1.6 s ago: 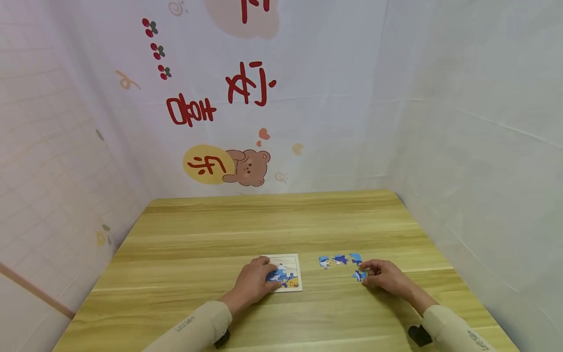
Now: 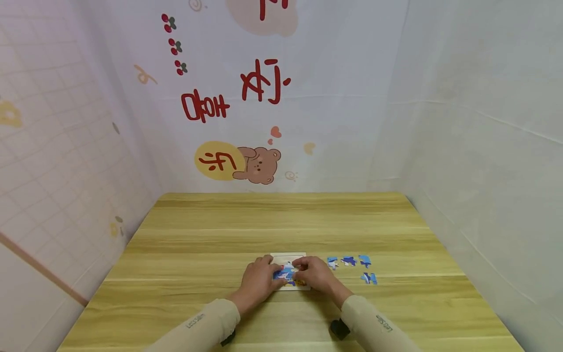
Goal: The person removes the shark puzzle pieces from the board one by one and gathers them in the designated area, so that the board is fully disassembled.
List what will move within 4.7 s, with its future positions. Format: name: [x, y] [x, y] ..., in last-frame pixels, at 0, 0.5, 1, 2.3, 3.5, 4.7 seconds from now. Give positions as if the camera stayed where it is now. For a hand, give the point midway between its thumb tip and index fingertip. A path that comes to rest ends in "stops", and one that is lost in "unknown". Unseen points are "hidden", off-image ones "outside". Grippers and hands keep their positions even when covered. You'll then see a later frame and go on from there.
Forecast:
light blue and white puzzle piece: [289, 272] [289, 271] [289, 270] [318, 270] [353, 276] hidden
right hand: [292, 275] [291, 273] [291, 273] [320, 274] [356, 280] [327, 270]

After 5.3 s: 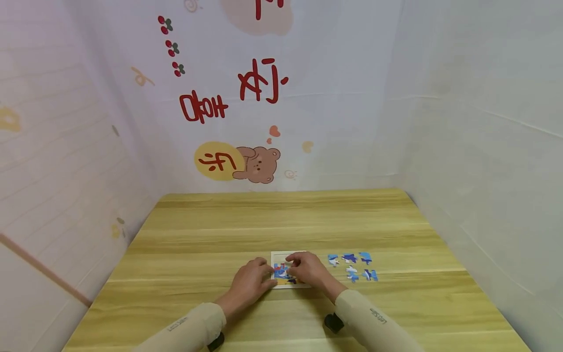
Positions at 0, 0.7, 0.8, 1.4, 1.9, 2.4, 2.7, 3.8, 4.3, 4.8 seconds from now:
blue puzzle piece with red patch: [280, 270] [280, 270] [280, 270] [281, 270] [282, 269] [294, 268] [310, 270] [338, 273] stops
right hand: [286, 270] [285, 272] [284, 273] [284, 272] [284, 269] [297, 269] [312, 272] [342, 276] [343, 275] [323, 275]

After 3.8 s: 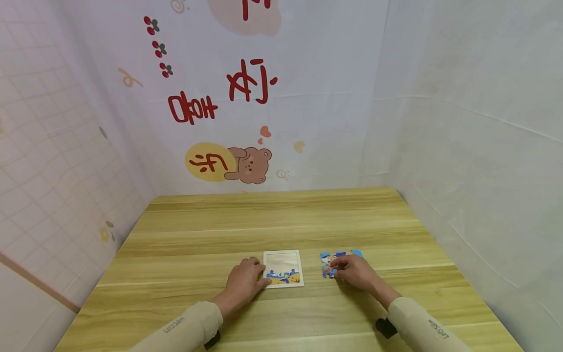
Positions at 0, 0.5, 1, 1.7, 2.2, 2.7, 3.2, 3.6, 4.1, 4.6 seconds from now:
blue puzzle piece with yellow fish: [295, 278] [295, 278] [295, 278] [295, 278] [295, 278] [294, 278] [294, 277] [293, 276] [297, 275] [317, 281]
right hand: [334, 275] [334, 274] [314, 274] [296, 282] [294, 285] [293, 282] [293, 281] [293, 280] [297, 279] [319, 285]

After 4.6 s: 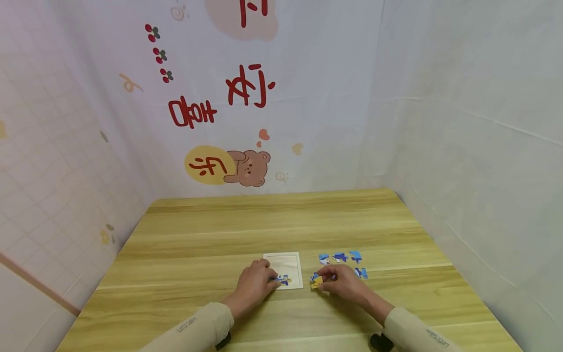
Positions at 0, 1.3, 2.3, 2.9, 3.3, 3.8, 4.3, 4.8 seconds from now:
blue puzzle piece with yellow fish: [316, 281] [365, 289] hidden [364, 289] stops
right hand: [318, 284] [367, 292] [335, 282] [287, 283] stops

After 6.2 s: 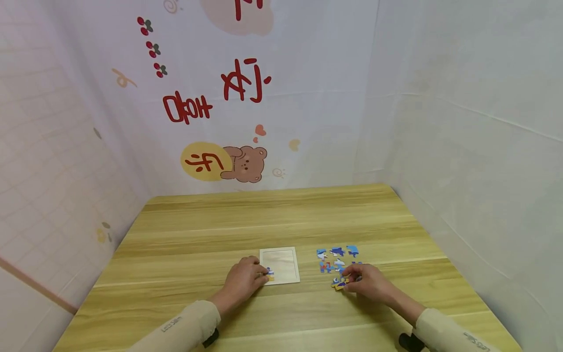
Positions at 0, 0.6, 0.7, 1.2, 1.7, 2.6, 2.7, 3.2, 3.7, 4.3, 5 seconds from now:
blue and sandy corner puzzle piece: [269, 275] [269, 275] [269, 275] [269, 275] [269, 275] [267, 275] [268, 275] [268, 274] [268, 275] [278, 275] [294, 280]
right hand: [343, 287] [349, 287] [348, 286] [323, 279] [284, 274] [267, 280] [267, 280] [268, 279] [267, 280] [277, 278] [294, 283]

